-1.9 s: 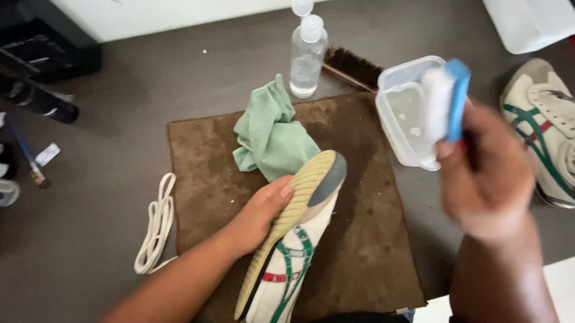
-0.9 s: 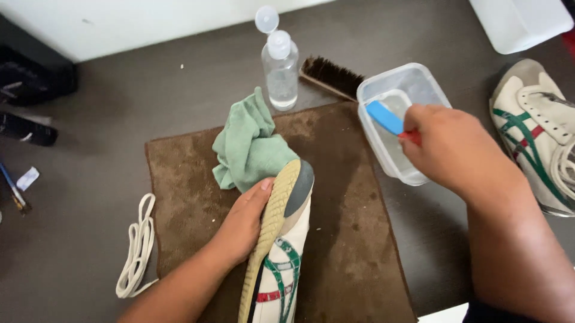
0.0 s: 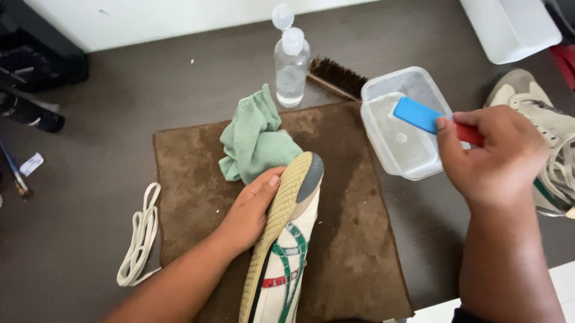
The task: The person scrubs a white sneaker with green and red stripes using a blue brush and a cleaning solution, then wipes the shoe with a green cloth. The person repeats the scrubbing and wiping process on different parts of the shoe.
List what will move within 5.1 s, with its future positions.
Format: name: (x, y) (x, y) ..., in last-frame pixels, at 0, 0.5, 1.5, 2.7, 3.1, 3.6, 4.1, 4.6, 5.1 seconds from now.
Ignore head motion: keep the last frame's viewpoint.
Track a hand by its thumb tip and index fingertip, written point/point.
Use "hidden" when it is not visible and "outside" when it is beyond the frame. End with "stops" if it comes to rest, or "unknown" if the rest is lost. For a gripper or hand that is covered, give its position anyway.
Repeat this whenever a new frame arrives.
white sneaker with green and red stripes: (286, 244) (287, 234) (289, 228) (291, 230) (285, 240) (285, 241) (287, 240) (287, 247) (275, 253)
blue scrub brush with red handle: (438, 124) (442, 126) (454, 113) (440, 115) (453, 132) (466, 108) (465, 106) (465, 113) (318, 211)
left hand: (278, 177)/(299, 173) (279, 181)/(303, 180) (280, 187)/(295, 180) (283, 188)/(297, 181) (280, 181)/(302, 186) (280, 181)/(304, 189) (283, 184)/(304, 189) (292, 216)/(297, 168) (279, 186)/(299, 193)
right hand: (447, 116)/(457, 120) (457, 111)/(458, 129) (456, 127)/(468, 103) (443, 128)/(457, 113) (470, 147)/(465, 117) (471, 119)/(519, 77) (468, 123)/(481, 93) (468, 134)/(483, 100) (308, 185)/(351, 187)

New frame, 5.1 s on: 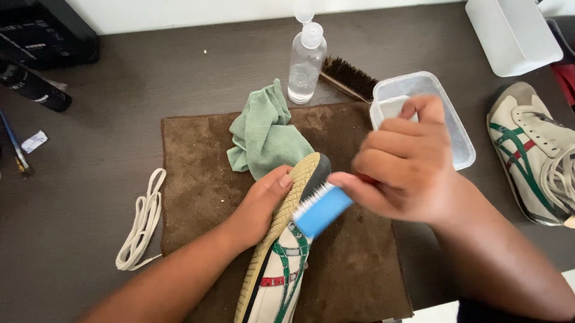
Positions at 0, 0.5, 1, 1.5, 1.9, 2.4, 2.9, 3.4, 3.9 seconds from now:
white sneaker with green and red stripes: (283, 244) (283, 244) (288, 246) (275, 250) (270, 254) (287, 244) (271, 253) (272, 257) (286, 249)
blue scrub brush with red handle: (336, 199) (322, 190) (340, 176) (296, 240) (292, 255) (331, 179) (295, 236) (293, 231) (317, 188)
left hand: (291, 177)/(308, 187) (294, 179)/(312, 171) (297, 184)/(315, 172) (292, 183)/(311, 173) stops
right hand: (328, 173)/(369, 178) (327, 146)/(347, 158) (344, 128)/(361, 149) (289, 198)/(318, 207) (281, 218)/(310, 223) (330, 133)/(361, 147) (315, 192)/(333, 196) (298, 199)/(306, 208) (320, 161)/(341, 171)

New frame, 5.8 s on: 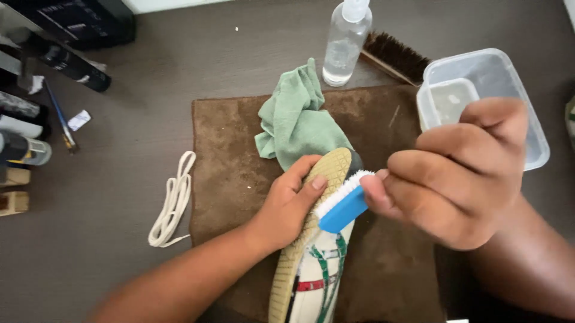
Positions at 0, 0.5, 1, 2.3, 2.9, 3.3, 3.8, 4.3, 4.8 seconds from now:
white sneaker with green and red stripes: (313, 247) (305, 232) (295, 244) (312, 245) (308, 248) (296, 240) (295, 243) (295, 239) (302, 242)
blue scrub brush with red handle: (354, 199) (313, 252) (302, 266) (349, 190) (390, 171) (409, 275) (345, 296) outside (429, 189)
small pale yellow scrap: hidden hidden hidden (344, 274) (344, 274) (344, 274) (341, 277) (433, 188) (552, 71)
left hand: (322, 176)/(333, 166) (321, 179)/(331, 169) (320, 181)/(330, 168) (315, 177)/(328, 162) (303, 173)/(326, 169) (279, 161)/(323, 163) (280, 160)/(322, 174) (281, 158)/(321, 176) (297, 163)/(319, 174)
right hand: (395, 169)/(418, 192) (395, 189)/(409, 222) (304, 253)/(331, 256) (362, 153)/(391, 159) (445, 206)/(420, 174) (369, 290)/(367, 255) (351, 283)/(345, 273) outside (452, 195)/(427, 175)

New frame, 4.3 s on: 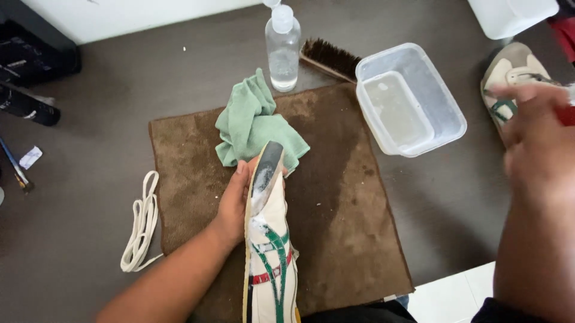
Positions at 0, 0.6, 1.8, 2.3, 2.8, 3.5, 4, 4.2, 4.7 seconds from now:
white sneaker with green and red stripes: (270, 235) (277, 237) (275, 246) (265, 247) (263, 260) (267, 248) (272, 248) (274, 244) (261, 247)
blue scrub brush with red handle: (566, 112) (369, 166) (283, 200) (256, 250) (260, 267) (271, 249) (276, 222) (281, 201) (263, 252)
small pale yellow scrap: (383, 170) (461, 53) stops
left hand: (244, 162)/(285, 173) (260, 165)/(284, 172) (272, 167)/(279, 185) (274, 167)/(275, 187) (275, 167)/(273, 189) (270, 170)/(278, 187) (265, 169)/(276, 185) (264, 169)/(277, 187) (263, 169)/(280, 181)
right hand: (556, 104)/(500, 88) (385, 167)/(368, 155) (294, 150)/(315, 164) (313, 159)/(321, 180) (247, 235)/(282, 234) (287, 176)/(305, 195) (274, 169)/(299, 183) (284, 145)/(305, 157) (270, 190)/(291, 201)

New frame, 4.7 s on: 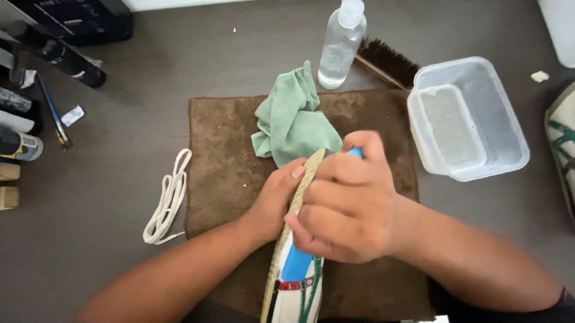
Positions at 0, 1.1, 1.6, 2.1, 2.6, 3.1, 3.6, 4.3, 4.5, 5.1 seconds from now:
white sneaker with green and red stripes: (287, 247) (303, 245) (291, 250) (303, 248) (308, 247) (301, 245) (291, 247) (296, 247) (306, 246) (293, 249)
blue scrub brush with red handle: (299, 257) (349, 187) (329, 246) (322, 214) (362, 155) (342, 203) (342, 246) (337, 237) (363, 199) (324, 258)
right hand: (317, 193)/(334, 209) (350, 139)/(363, 158) (322, 186)/(340, 202) (338, 155)/(364, 178) (366, 102)/(388, 132) (350, 144)/(367, 159) (316, 192)/(346, 206) (324, 185)/(355, 201) (339, 152)/(378, 175) (336, 182)/(342, 208)

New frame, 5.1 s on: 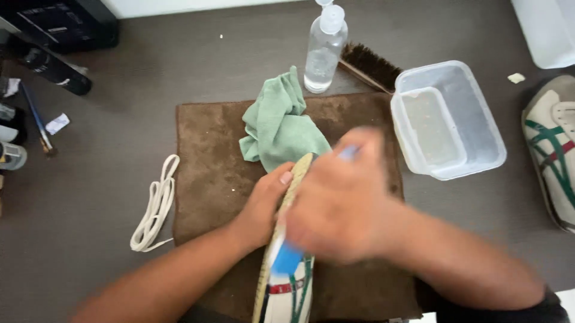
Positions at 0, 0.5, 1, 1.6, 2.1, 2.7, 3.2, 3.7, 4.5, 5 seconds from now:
white sneaker with green and red stripes: (280, 251) (287, 251) (287, 252) (276, 243) (271, 246) (276, 256) (286, 247) (288, 244) (269, 251) (280, 249)
blue scrub brush with red handle: (289, 254) (335, 174) (345, 151) (314, 144) stops
green cloth: (280, 124) (280, 124) (280, 124) (280, 124) (306, 106) (266, 181) (265, 212) (385, 189) (291, 215) (321, 194)
left hand: (291, 172)/(304, 186) (291, 175)/(305, 191) (289, 177)/(311, 189) (273, 169)/(303, 157) (272, 167)/(293, 187) (278, 163)/(296, 173) (286, 163)/(300, 176) (292, 165)/(298, 185) (296, 169)/(297, 186) (291, 167)/(294, 187)
right hand: (318, 184)/(325, 209) (384, 124)/(368, 150) (369, 155)/(375, 155) (318, 179)/(313, 134) (330, 122)/(327, 97) (269, 209)/(248, 160) (257, 301)/(250, 290) (364, 232)/(355, 187) outside (307, 260)/(299, 255)

